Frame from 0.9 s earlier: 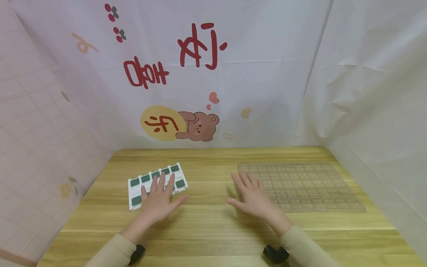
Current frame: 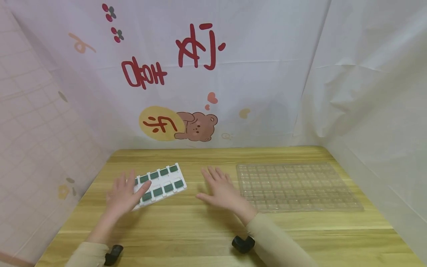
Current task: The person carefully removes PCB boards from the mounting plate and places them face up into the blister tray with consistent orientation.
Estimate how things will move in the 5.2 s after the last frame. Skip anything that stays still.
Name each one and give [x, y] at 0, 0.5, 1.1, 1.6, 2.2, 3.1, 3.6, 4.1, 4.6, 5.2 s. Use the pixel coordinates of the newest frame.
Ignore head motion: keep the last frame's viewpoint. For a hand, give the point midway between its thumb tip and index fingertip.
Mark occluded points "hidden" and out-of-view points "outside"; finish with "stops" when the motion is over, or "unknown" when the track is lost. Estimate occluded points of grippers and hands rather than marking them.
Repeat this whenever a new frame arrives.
white mounting plate: [157, 185] [157, 185] [157, 185] [156, 185] [156, 188] [162, 192] [167, 193] [174, 192] [182, 190] [191, 189]
small green PCB: [173, 168] [173, 168] [173, 168] [173, 168] [176, 173] [184, 178] [188, 178] [195, 178] [202, 177] [212, 177]
small green PCB: [179, 184] [179, 184] [179, 184] [179, 184] [179, 190] [184, 197] [190, 198] [197, 198] [204, 197] [213, 197]
left hand: [140, 178] [129, 179] [125, 185] [125, 189] [127, 192] [132, 193] [137, 194] [145, 193] [152, 192] [164, 188]
right hand: [199, 182] [192, 178] [188, 177] [185, 175] [185, 176] [189, 182] [195, 184] [201, 184] [209, 184] [218, 184]

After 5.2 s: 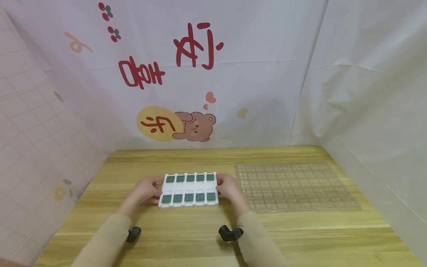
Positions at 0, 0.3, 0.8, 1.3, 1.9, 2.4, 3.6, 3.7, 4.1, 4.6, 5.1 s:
white mounting plate: [189, 189] [193, 188] [199, 188] [203, 187] stops
small green PCB: [210, 177] [214, 177] [220, 177] [224, 176] stops
small green PCB: [211, 197] [215, 196] [221, 196] [225, 196] stops
left hand: [162, 189] [166, 187] [173, 186] [177, 185] [179, 182] [181, 176] [185, 179] stops
right hand: [217, 184] [220, 185] [229, 188] [232, 187] [230, 182] [227, 172] [232, 171] [232, 171] [231, 171] [228, 169] [226, 170]

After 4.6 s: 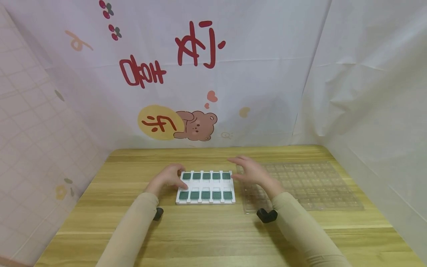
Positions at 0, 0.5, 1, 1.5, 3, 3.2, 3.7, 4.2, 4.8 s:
small green PCB: [226, 176] [226, 176] [226, 176] [227, 176] [227, 175] [227, 175] [227, 175] [227, 174] [236, 162]
right hand: [230, 168] [228, 170] [226, 176] [225, 177] [226, 178] [226, 178] [226, 178] [226, 178] [235, 164]

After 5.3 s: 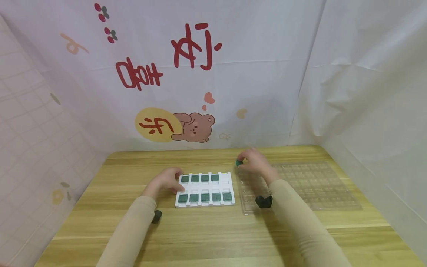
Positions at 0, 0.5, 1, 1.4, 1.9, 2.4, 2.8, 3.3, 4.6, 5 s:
right hand: [239, 164] [241, 168] [242, 170] [241, 169] [241, 170] [241, 170] [242, 166] [241, 163] [232, 180] [228, 190]

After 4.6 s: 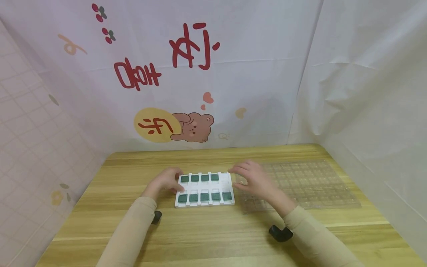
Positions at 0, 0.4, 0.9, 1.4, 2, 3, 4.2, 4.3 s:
right hand: [231, 180] [227, 189] [226, 194] [226, 198] [226, 200] [227, 198] [227, 194] [228, 192]

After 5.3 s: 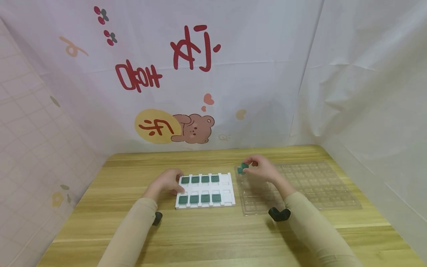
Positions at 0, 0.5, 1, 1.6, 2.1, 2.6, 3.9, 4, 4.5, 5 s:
right hand: [244, 168] [249, 166] [252, 165] [252, 169] [252, 170] [251, 170] [250, 169] [250, 168] [248, 165] [244, 162]

